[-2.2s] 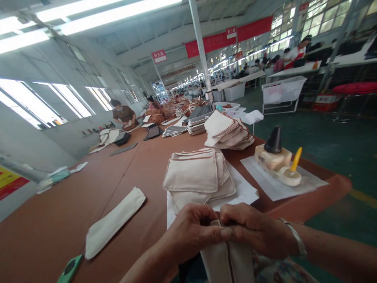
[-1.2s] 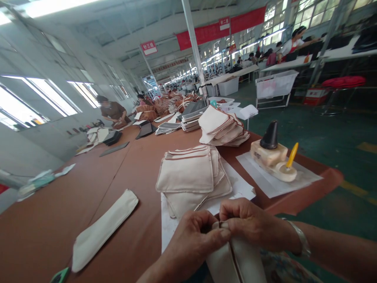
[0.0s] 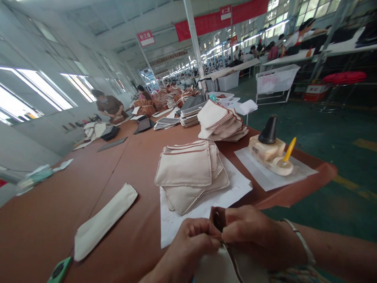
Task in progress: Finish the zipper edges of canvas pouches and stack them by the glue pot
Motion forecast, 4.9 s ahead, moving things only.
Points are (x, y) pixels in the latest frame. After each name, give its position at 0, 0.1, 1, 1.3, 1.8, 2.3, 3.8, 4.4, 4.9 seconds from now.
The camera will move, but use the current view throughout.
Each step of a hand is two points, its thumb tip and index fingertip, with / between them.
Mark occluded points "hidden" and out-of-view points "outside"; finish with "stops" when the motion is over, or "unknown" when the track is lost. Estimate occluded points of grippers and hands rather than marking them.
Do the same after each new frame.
cream canvas pouch with brown zipper: (230, 264) (229, 267) (239, 270) (240, 260) (230, 262) (237, 261) (237, 260) (235, 266) (235, 272)
left hand: (224, 244)/(221, 248) (225, 239)/(221, 248) (226, 243)/(221, 259) (227, 236)/(219, 252) (211, 233)/(205, 254) (208, 241)/(212, 242) (211, 233)/(216, 237) (208, 216)/(212, 238) (225, 245)/(210, 262)

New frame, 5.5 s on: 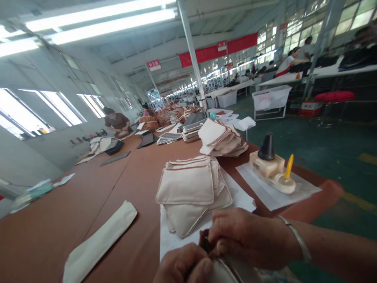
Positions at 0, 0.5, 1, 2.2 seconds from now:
cream canvas pouch with brown zipper: (231, 270) (191, 234) (208, 127) (220, 125)
right hand: (225, 250)/(213, 246) (186, 198)/(185, 202) (214, 144)/(213, 141) (219, 138)/(218, 135)

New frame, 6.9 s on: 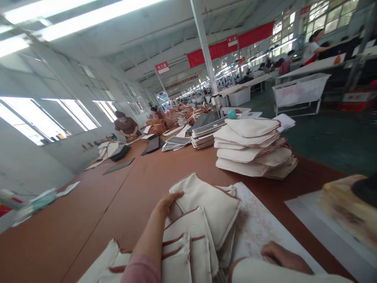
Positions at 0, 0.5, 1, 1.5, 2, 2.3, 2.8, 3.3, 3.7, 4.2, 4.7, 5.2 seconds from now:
cream canvas pouch with brown zipper: (274, 274) outside hidden hidden hidden hidden hidden hidden hidden hidden hidden hidden
small bunch of cream canvas pouches: (207, 204) (147, 141) outside outside stops
left hand: (181, 189)/(181, 190) (86, 138)/(82, 138) unknown

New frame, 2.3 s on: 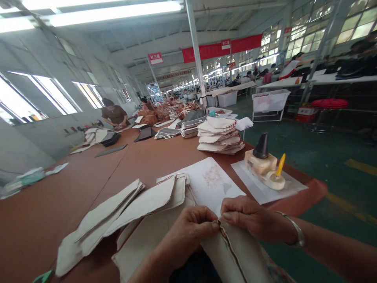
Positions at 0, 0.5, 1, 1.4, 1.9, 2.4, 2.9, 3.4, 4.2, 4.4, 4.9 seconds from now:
cream canvas pouch with brown zipper: (234, 255) (236, 257) (236, 261) (233, 261) (240, 258) (240, 257) (235, 260) (244, 257) (248, 261) (252, 263) (244, 259)
left hand: (223, 229)/(221, 230) (220, 228)/(220, 236) (221, 235)/(222, 238) (225, 227)/(227, 242) (225, 237)/(222, 245) (232, 231)/(225, 244) (220, 236)/(222, 246) (222, 240)/(230, 240) (220, 232)/(227, 235) (219, 234)/(229, 238) (232, 221)/(225, 244)
right hand: (224, 218)/(229, 228) (224, 228)/(225, 229) (228, 230)/(223, 232) (233, 237)/(231, 242) (232, 217)/(238, 236) (232, 226)/(243, 238) (236, 235)/(240, 243) (237, 227)/(236, 236) (233, 241)/(233, 241) (236, 242)/(236, 242) (241, 248)/(237, 240)

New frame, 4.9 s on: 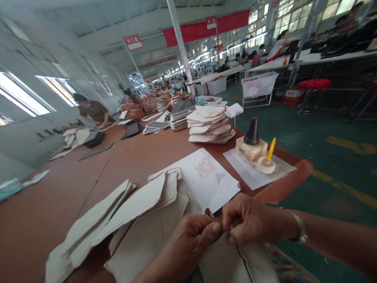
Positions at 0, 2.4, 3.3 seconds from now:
cream canvas pouch with brown zipper: (237, 261) (214, 263) (230, 248)
left hand: (222, 222)/(216, 247) (199, 278)/(204, 257) (222, 233)/(224, 236)
right hand: (233, 247)/(229, 238) (221, 230)/(213, 223) (221, 219)/(224, 223)

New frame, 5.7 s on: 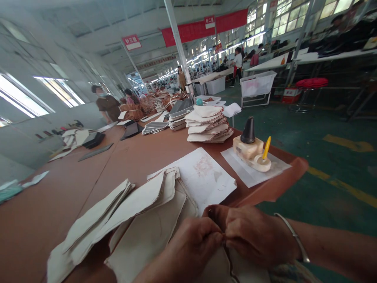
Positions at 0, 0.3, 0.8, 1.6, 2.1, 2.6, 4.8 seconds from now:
cream canvas pouch with brown zipper: (234, 266) (239, 258) (235, 255) (214, 231) (193, 165) (187, 143) (187, 143)
left hand: (224, 236)/(219, 251) (223, 235)/(215, 249) (225, 231)/(215, 247) (202, 212)/(202, 226) (107, 189)/(92, 187) (116, 203)/(114, 200) (69, 154)/(84, 157)

